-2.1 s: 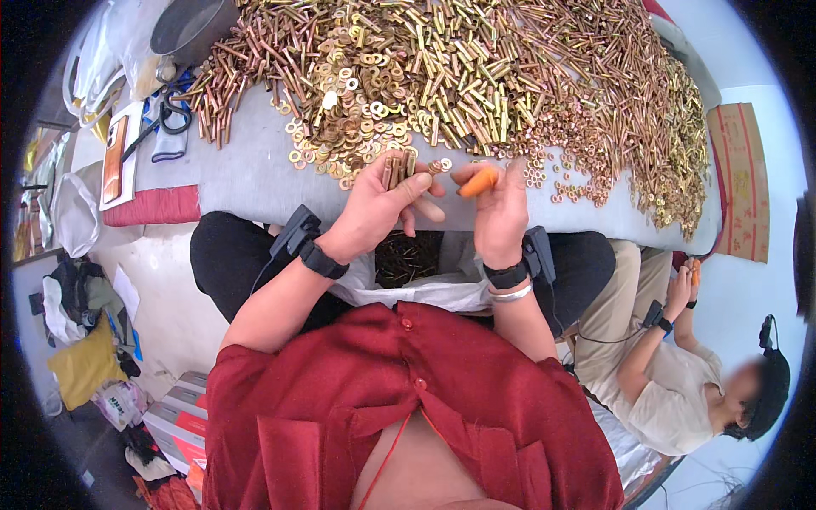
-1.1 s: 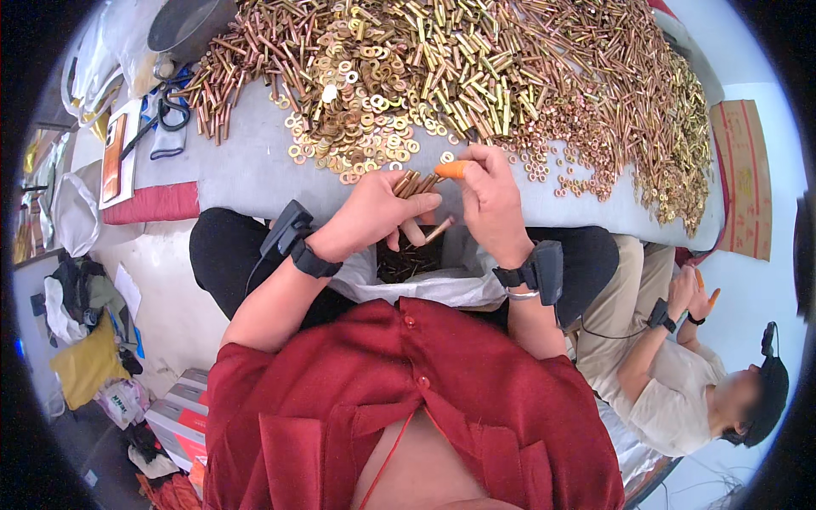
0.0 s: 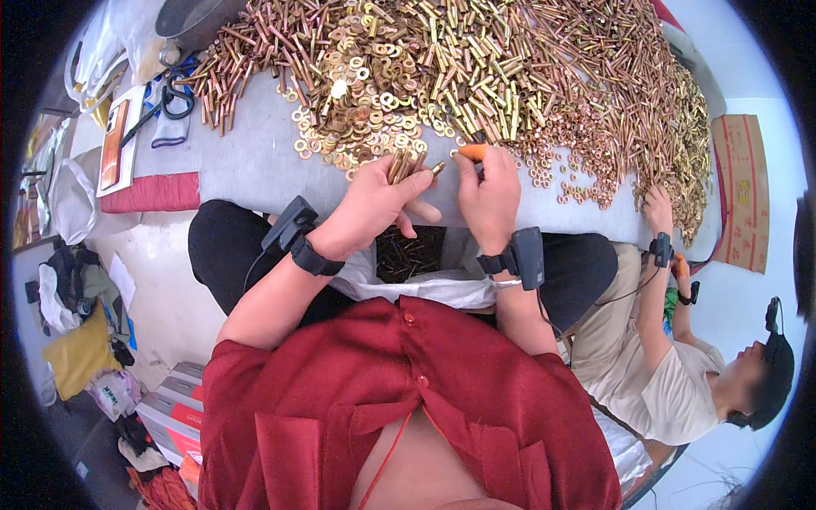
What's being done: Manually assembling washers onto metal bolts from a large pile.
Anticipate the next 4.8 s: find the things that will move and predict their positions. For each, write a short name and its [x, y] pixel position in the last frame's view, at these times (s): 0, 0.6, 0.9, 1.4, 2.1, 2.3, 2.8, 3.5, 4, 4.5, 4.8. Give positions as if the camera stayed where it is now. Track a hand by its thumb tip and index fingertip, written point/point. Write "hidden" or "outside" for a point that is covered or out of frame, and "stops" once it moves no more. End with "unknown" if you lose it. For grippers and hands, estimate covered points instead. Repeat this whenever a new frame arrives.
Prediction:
bunch of metal bolts: [404, 166] [408, 172] [406, 171] [404, 175] [380, 168] [381, 166] [411, 166] [404, 168] [414, 182] [407, 173] [401, 165]
brass anchor bolt: [435, 171] [437, 180] [435, 173] [435, 175] [434, 170] [434, 169] [433, 165] [441, 166] [453, 191] hidden hidden
left hand: [428, 173]/[428, 170] [431, 182]/[430, 176] [429, 179]/[426, 172] [426, 182]/[421, 176] [399, 170]/[398, 163] [399, 165]/[398, 157] [429, 174]/[428, 163] [431, 175]/[431, 168] [444, 195]/[445, 189] [433, 185]/[427, 176] [428, 174]/[422, 173]
right hand: [462, 159]/[470, 154] [454, 193]/[461, 182] [483, 167]/[495, 162] [458, 177]/[454, 162] [425, 176]/[434, 170] [421, 166]/[436, 166] [453, 176]/[454, 158] [506, 168]/[465, 164] [499, 167]/[470, 174] [473, 144]/[487, 136] [473, 152]/[479, 140]

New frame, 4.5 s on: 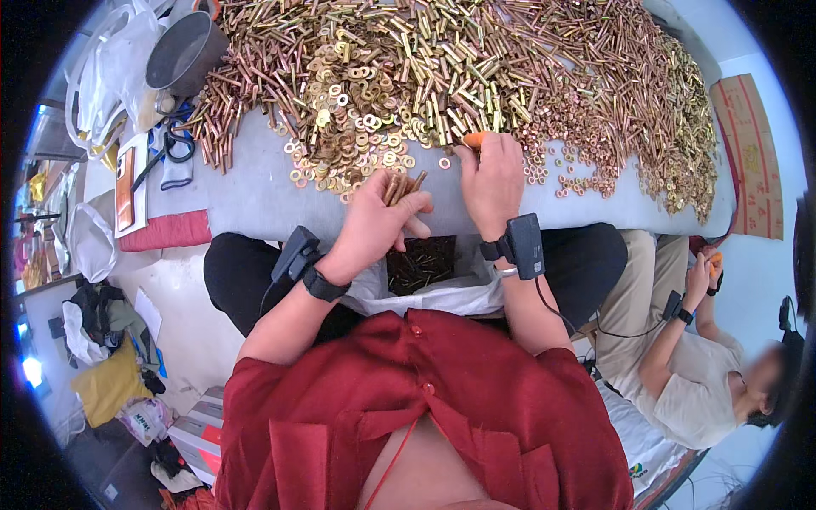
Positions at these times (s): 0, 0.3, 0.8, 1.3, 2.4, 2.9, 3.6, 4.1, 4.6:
bunch of metal bolts: [399, 189] [393, 182] [405, 196] [394, 185] [391, 185] [401, 190] [404, 188] [392, 179] [413, 204]
brass anchor bolt: [420, 180] [417, 174] [436, 196] [433, 186] [423, 181] [432, 185] [436, 181] [426, 173] [451, 224]
brass sleeve tube: hidden [448, 147] [453, 173] [436, 184] [421, 182] [429, 188] [428, 182] [422, 177] [444, 224]
left hand: [426, 197]/[420, 189] [419, 187]/[415, 187] [432, 208]/[426, 199] [423, 192]/[423, 190] [417, 188]/[415, 183] [424, 194]/[420, 188] [426, 192]/[424, 186] [419, 182]/[423, 175] [437, 204]/[444, 204]
right hand: [462, 151]/[475, 141] [461, 159]/[466, 146] [457, 178]/[459, 159] [452, 178]/[451, 175] [492, 174]/[505, 169] [453, 186]/[452, 172] [446, 172]/[450, 164] [502, 164]/[452, 164] [452, 138]/[459, 135]

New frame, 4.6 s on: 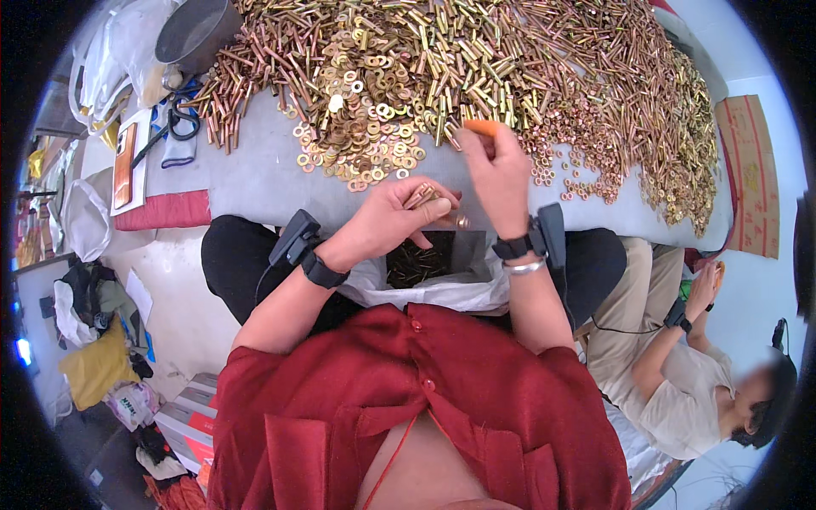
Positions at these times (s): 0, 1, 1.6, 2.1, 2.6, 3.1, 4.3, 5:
bunch of metal bolts: [420, 196] [409, 188] [378, 163] [401, 179] [399, 176] [405, 177] [417, 181] [405, 171]
brass anchor bolt: hidden [431, 190] [411, 156] [434, 172] [428, 172] [437, 174] [433, 178] [437, 166]
left hand: [444, 198]/[451, 199] [437, 198]/[436, 201] [411, 164]/[411, 164] [427, 180]/[428, 183] [423, 179]/[420, 174] [428, 183]/[424, 178] [431, 186]/[425, 180] [429, 175]/[430, 170]
right hand: [463, 134]/[468, 131] [457, 188]/[448, 171] [447, 176]/[452, 169] [434, 194]/[439, 181] [497, 163]/[512, 162] [454, 172]/[451, 159] [445, 178]/[455, 170] [514, 154]/[458, 156]

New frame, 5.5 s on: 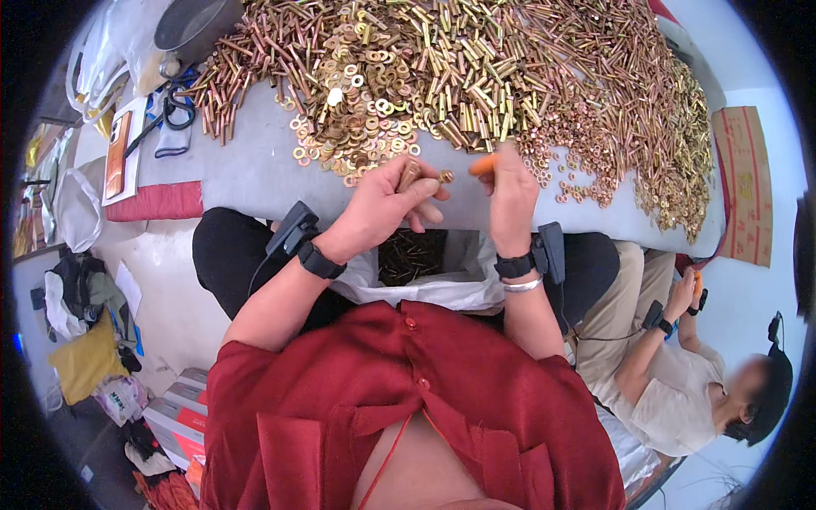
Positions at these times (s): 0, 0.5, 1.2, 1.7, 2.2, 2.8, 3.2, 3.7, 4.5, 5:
bunch of metal bolts: [409, 175] [410, 177] [398, 161] [406, 179] [402, 174] [384, 159] [396, 166] [402, 173] [407, 172] [412, 172]
left hand: [429, 181]/[432, 177] [436, 185]/[443, 191] [415, 167]/[424, 165] [427, 186]/[428, 186] [421, 180]/[427, 177] [405, 165]/[407, 164] [416, 171]/[419, 171] [421, 179]/[423, 174] [426, 178]/[424, 176] [430, 180]/[428, 179]
right hand: [490, 152]/[467, 158] [460, 149]/[461, 134] [468, 169]/[471, 153] [464, 185]/[455, 171] [461, 164]/[471, 156] [455, 137]/[460, 136] [430, 170]/[441, 166] [434, 202]/[447, 193] [479, 175]/[485, 166] [455, 178]/[452, 164]

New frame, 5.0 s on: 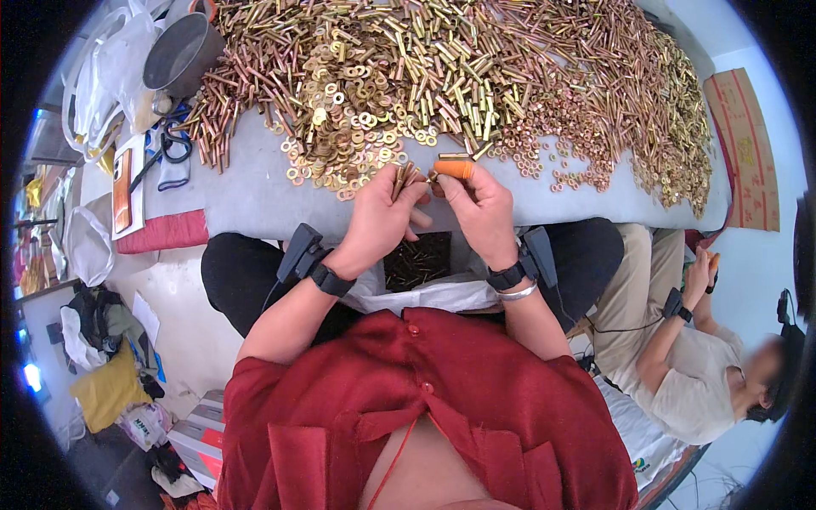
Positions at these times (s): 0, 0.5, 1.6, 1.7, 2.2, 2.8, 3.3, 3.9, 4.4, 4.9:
bunch of metal bolts: [403, 180] [410, 184] [398, 183] [420, 207] [400, 188] [388, 177] [390, 181] [392, 179] [398, 180] [404, 180]
brass anchor bolt: [430, 178] [432, 182] [432, 184] [448, 218] hidden hidden hidden hidden hidden hidden
brass sleeve tube: [453, 157] [453, 157] [453, 157] [453, 157] [425, 180] [413, 173] [415, 176] [416, 177] [421, 178] [422, 184]
left hand: [421, 185]/[419, 185] [423, 191]/[420, 186] [413, 178]/[420, 177] [437, 212]/[439, 209] [421, 193]/[419, 193] [404, 173]/[413, 177] [407, 179]/[410, 181] [411, 181]/[416, 184] [415, 181]/[417, 180] [418, 186]/[417, 180]
right hand: [445, 180]/[441, 168] [448, 182]/[444, 171] [482, 169]/[471, 176] [470, 168]/[469, 155] [451, 182]/[450, 168] [438, 160]/[439, 145] [446, 173]/[454, 167] [443, 194]/[454, 178] [492, 166]/[498, 164] [448, 186]/[442, 173]

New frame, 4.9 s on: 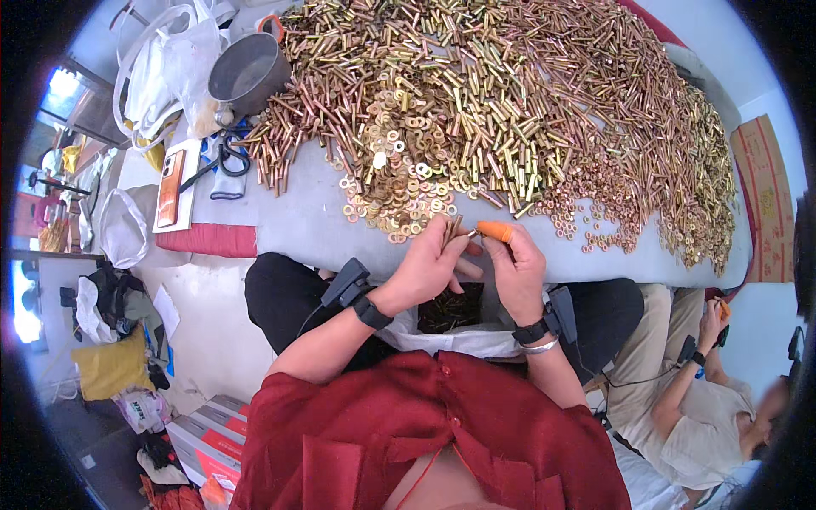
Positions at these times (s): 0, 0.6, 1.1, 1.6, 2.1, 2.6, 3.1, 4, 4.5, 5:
bunch of metal bolts: [451, 229] [474, 236] [462, 236] [464, 230] [461, 229] [451, 228] [447, 225] [440, 225] [449, 237] [435, 225]
brass sleeve tube: hidden hidden hidden hidden hidden hidden hidden [492, 204] [485, 226] [463, 219]
left hand: [464, 237]/[464, 231] [477, 244]/[473, 240] [471, 241]/[469, 234] [472, 237]/[471, 232] [471, 236]/[466, 231] [470, 235]/[473, 231] [464, 228]/[471, 225] [455, 227]/[461, 228] [469, 240]/[470, 239] [456, 223]/[463, 223]
right hand: [492, 241]/[487, 227] [500, 241]/[495, 229] [491, 236]/[492, 230] [486, 233]/[486, 227] [489, 232]/[492, 221] [506, 230]/[482, 227] [527, 229]/[492, 222] [497, 219]/[499, 207] [488, 232]/[495, 213] [487, 224]/[493, 215]

